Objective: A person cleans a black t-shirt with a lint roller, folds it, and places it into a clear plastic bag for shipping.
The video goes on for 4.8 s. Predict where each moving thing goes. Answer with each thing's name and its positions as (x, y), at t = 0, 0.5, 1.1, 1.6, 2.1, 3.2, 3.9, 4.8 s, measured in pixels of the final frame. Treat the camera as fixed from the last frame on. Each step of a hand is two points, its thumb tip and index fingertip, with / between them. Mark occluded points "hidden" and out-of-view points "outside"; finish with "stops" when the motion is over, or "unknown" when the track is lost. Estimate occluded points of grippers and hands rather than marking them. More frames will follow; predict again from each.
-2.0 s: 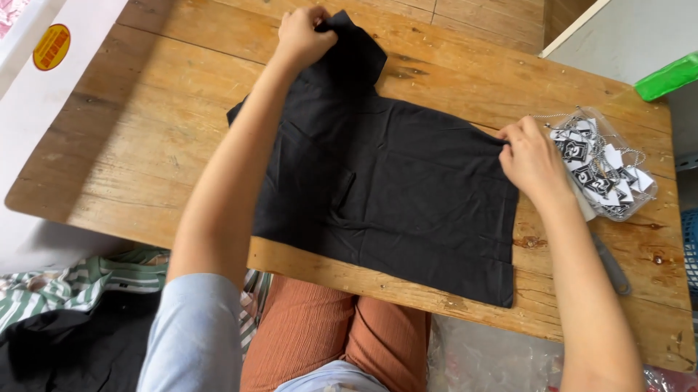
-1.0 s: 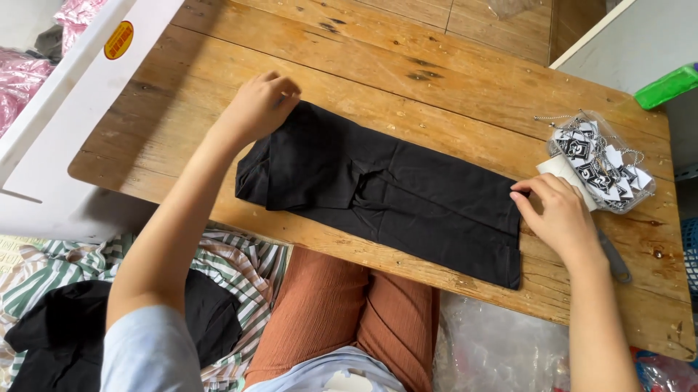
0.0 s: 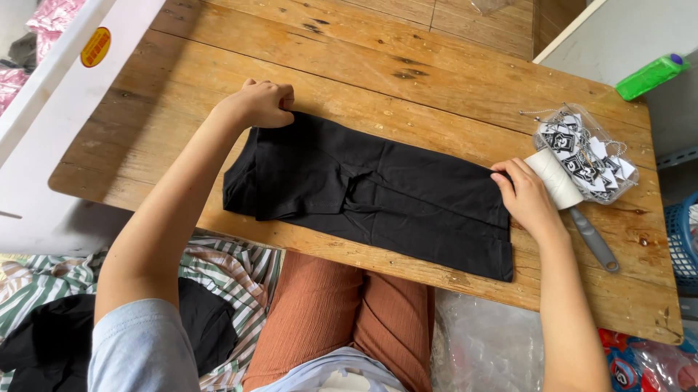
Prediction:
black t-shirt: (368, 194) (374, 194) (377, 191) (374, 187) (380, 191) (361, 174) (377, 190) (376, 184)
left hand: (293, 119)/(286, 110) (275, 105)/(275, 106) (281, 106)/(281, 102) (288, 98)/(291, 92) (347, 157)/(355, 130) (276, 218)/(272, 213) (331, 178)/(325, 137) (418, 220)/(410, 172)
right hand: (495, 176)/(492, 172) (502, 175)/(498, 163) (306, 197)/(301, 195) (407, 168)/(400, 155) (484, 198)/(470, 190) (345, 201)/(335, 198) (351, 190)/(361, 151) (496, 188)/(522, 202)

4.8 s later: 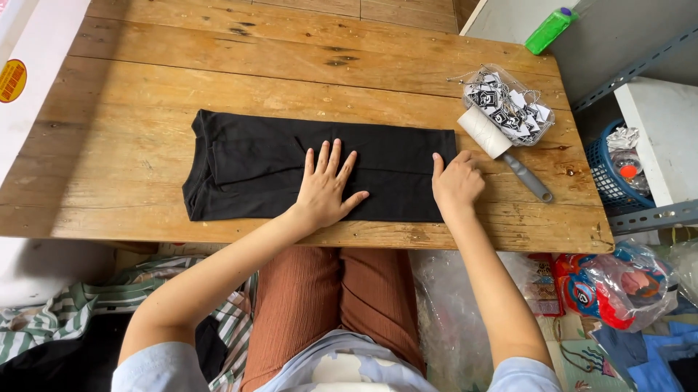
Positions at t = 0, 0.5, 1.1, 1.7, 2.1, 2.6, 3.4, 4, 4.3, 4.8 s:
black t-shirt: (325, 170) (307, 161) (259, 155) (255, 163) (259, 159) (310, 134) (368, 137) (360, 145) stops
left hand: (367, 194)/(353, 151) (324, 109)/(340, 85) (205, 108)/(215, 97) (296, 167)/(269, 133) (308, 176)/(285, 153) (278, 123)/(307, 137) (314, 35)/(341, 57) (367, 129)/(359, 98) stops
right hand: (436, 154)/(462, 162) (389, 92)/(388, 101) (287, 150)/(295, 120) (320, 156)/(336, 153) (311, 157)/(320, 139) (343, 125)/(339, 117) (338, 187)/(330, 158) (517, 101)/(516, 94) (508, 101)/(509, 101) (494, 63)/(493, 57)

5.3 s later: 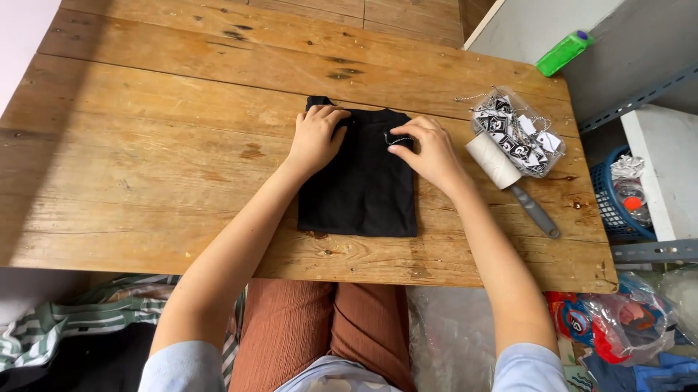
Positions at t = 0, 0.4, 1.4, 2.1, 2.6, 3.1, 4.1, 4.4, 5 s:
right hand: (396, 149)/(393, 133) (371, 121)/(368, 118) (366, 119)/(366, 119) (363, 122)/(364, 121) stops

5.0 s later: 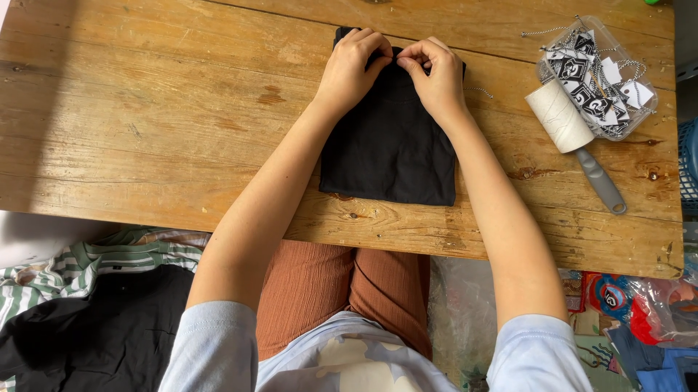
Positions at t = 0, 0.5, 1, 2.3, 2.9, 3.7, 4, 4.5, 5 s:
silver ball chain: (456, 84) (447, 82) (453, 88) (448, 90) (446, 90) (448, 88) (443, 85) (424, 67) (420, 70)

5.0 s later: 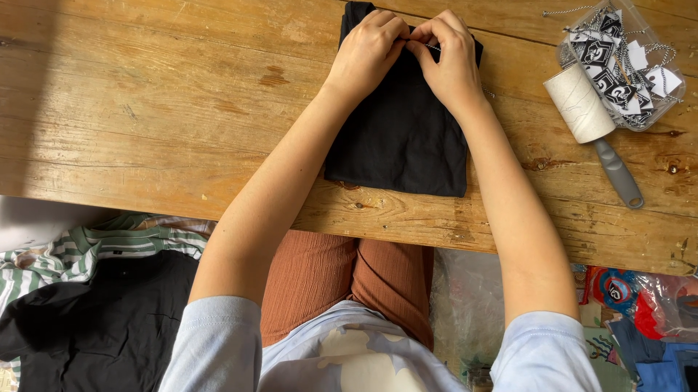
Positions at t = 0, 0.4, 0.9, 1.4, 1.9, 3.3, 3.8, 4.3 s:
silver ball chain: (436, 48) (458, 65) (443, 43) (441, 50) (456, 60) (421, 20) (429, 50) (433, 47)
left hand: (401, 40)/(401, 35) (401, 39)/(402, 33) (399, 39)/(400, 36) (399, 41)/(398, 37) (402, 41)/(403, 30) (386, 8)/outside (381, 32)/(390, 27) (384, 30)/(394, 26)
right hand: (413, 42)/(416, 41) (415, 38)/(416, 36) (418, 44)/(420, 40) (417, 45)/(418, 41) (415, 38)/(416, 35) (434, 34)/(435, 31) (638, 36)/(645, 18) (642, 36)/(653, 27)

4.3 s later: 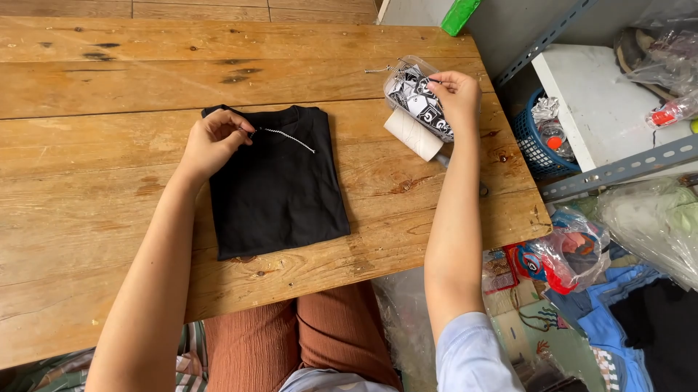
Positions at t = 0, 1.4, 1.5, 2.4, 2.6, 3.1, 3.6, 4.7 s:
silver ball chain: (287, 135) (287, 135) (288, 135) (282, 138) (270, 137) (270, 139) (266, 140) (275, 142)
black and white logo hang tag: hidden (443, 85) (443, 86) (299, 134) (268, 166) (255, 155) (252, 153) (252, 148)
right hand: (428, 86)/(431, 79) (444, 92)/(443, 87) (447, 90)/(445, 85) (309, 135)/(294, 100) (279, 162)/(273, 154) (262, 150)/(266, 136) (255, 149)/(254, 146) (307, 140)/(296, 149)

